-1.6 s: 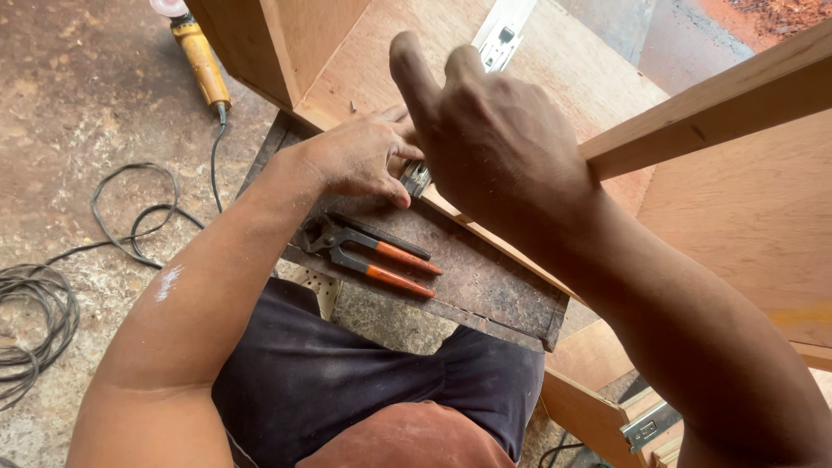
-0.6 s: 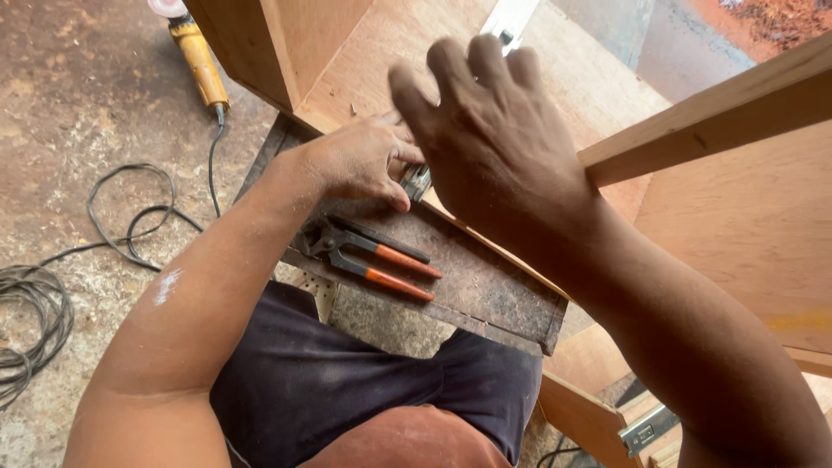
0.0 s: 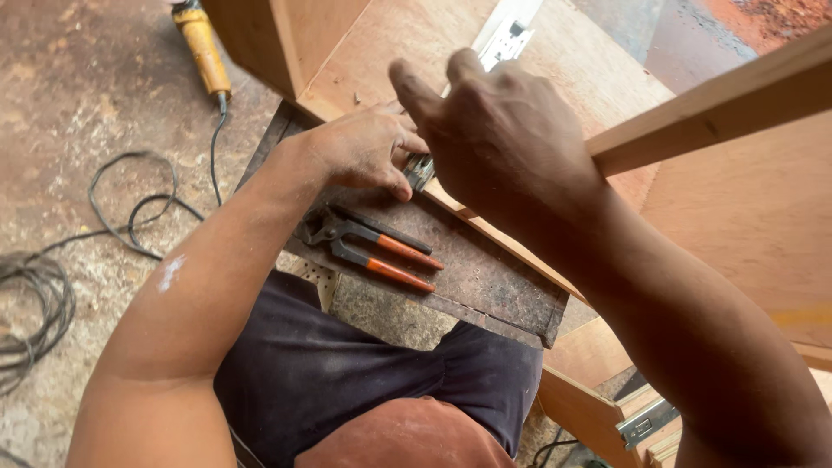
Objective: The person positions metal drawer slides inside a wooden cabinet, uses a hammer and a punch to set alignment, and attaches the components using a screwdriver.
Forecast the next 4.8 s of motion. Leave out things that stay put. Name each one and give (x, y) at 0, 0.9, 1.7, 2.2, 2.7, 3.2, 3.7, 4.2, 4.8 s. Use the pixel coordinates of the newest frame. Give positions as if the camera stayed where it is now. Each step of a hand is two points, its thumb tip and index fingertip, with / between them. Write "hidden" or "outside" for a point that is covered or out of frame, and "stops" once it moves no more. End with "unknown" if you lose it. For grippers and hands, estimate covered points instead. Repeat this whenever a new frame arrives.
red-handled screwdriver: hidden hidden hidden (561, 423) (592, 429) hidden hidden hidden hidden
metal drawer slide: (494, 55) (499, 42) (483, 120) (490, 82) (465, 57) (473, 67) (481, 77) (489, 87) (499, 90)
plywood cabinet: (585, 97) (585, 97) (585, 97) (585, 97) (585, 97) (585, 97) (585, 97) (585, 97) (624, 143)
left hand: (407, 208)/(431, 155) (401, 207)/(434, 156) (436, 193)/(456, 117) (523, 101)/(497, 69) (493, 100)/(475, 78) unknown
right hand: (447, 115)/(416, 73) (430, 115)/(441, 100) (499, 286)/(516, 273) (541, 420)/(558, 381) (580, 439)/(583, 424) (487, 451)/(484, 450) (541, 457)/(542, 455) (599, 339)/(617, 304) (552, 298)/(570, 274)

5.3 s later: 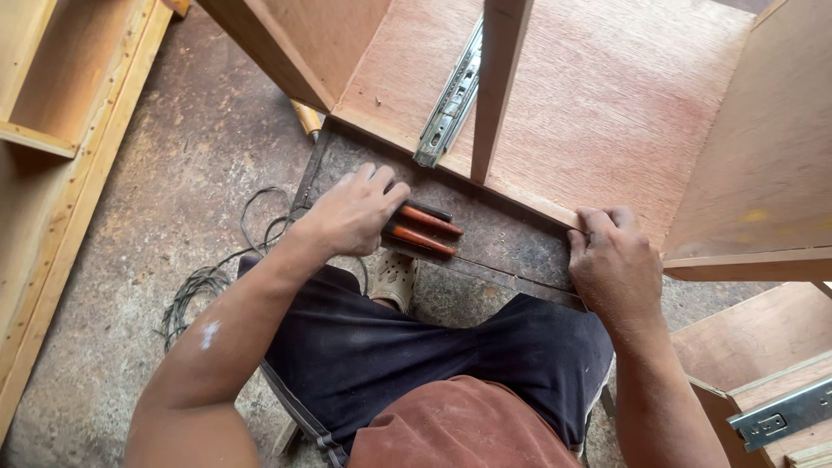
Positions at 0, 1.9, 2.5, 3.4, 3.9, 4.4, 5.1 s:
red-handled screwdriver: hidden hidden hidden hidden hidden (507, 201) outside
plywood cabinet: (553, 104) hidden hidden (587, 59) (536, 76) (533, 76) (529, 56)
right hand: (571, 227)/(581, 211) (440, 188)/(447, 183) (492, 179)/(499, 173) (597, 192)/(612, 185) (538, 175)/(552, 169) (512, 202)/(525, 194) outside

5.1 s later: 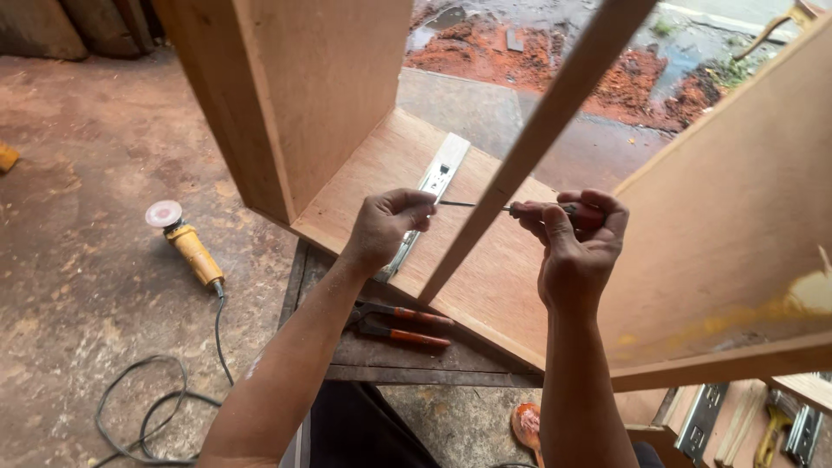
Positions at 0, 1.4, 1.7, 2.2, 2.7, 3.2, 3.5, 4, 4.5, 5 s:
red-handled screwdriver: (539, 212) (542, 151) (543, 156) (520, 144) (518, 142) (504, 140) (499, 142) (476, 138) (455, 133) (450, 141)
metal drawer slide: (422, 205) (417, 204) (413, 198) (423, 193) (426, 195) (361, 273) (362, 275) (361, 276) (407, 199) (412, 197)
left hand: (429, 204)/(436, 198) (445, 166)/(444, 149) (438, 197)/(427, 172) (422, 190)/(412, 179) (434, 193)/(432, 171) (420, 196)/(408, 180) (425, 193)/(416, 177) (430, 199)/(422, 179) (429, 177)/(413, 173) (441, 195)/(421, 174)
right hand: (558, 199)/(582, 191) (550, 142)/(565, 136) (553, 149)/(569, 142) (528, 129)/(543, 112) (524, 127)/(539, 108) (510, 126)/(525, 107) (502, 126)/(516, 108) (471, 111)/(476, 102) (462, 102)/(463, 86) (457, 86)/(441, 68)

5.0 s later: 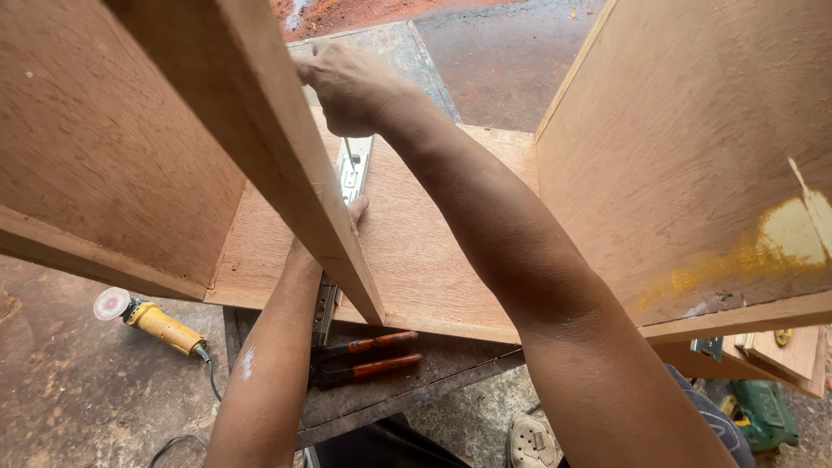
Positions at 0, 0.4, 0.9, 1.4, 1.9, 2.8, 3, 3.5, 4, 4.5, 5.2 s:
red-handled screwdriver: (347, 143) (344, 139) (346, 144) (349, 135) (343, 140) (349, 131) (350, 141) (349, 138) (342, 139) (334, 140) (320, 135)
metal drawer slide: (346, 208) (342, 206) (352, 193) (349, 195) (351, 186) (349, 191) (349, 198) (352, 195) (351, 240) (354, 227) (346, 217)
left hand: (365, 200)/(342, 183) (363, 199)/(342, 187) (363, 202)/(345, 195) (365, 202)/(351, 197) (361, 206)/(349, 195) (356, 193)/(357, 191) (359, 197)/(357, 194) (370, 203)/(358, 192) (379, 195)/(347, 176) (369, 202)/(324, 174) (358, 203)/(322, 181)
right hand: (324, 82)/(300, 70) (331, 95)/(320, 70) (290, 105)/(299, 91) (320, 96)/(308, 52) (307, 93)/(323, 93) (323, 94)/(309, 62) (324, 103)/(316, 72) (318, 82)/(300, 51) (333, 106)/(336, 78) (319, 118)/(322, 91) (301, 125)/(309, 96)

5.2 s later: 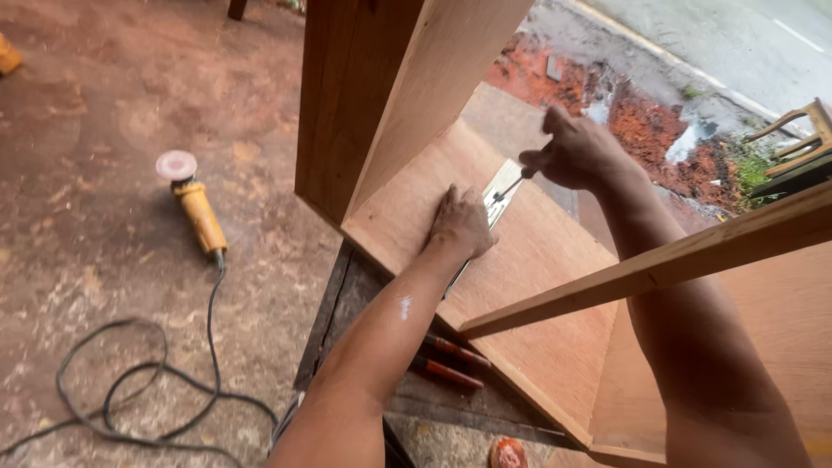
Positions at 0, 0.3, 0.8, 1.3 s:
metal drawer slide: (473, 242) (473, 244) (468, 264) (465, 273)
right hand: (523, 158)/(544, 144) (532, 159)/(554, 165) (534, 179)/(553, 171) (542, 177)/(555, 178)

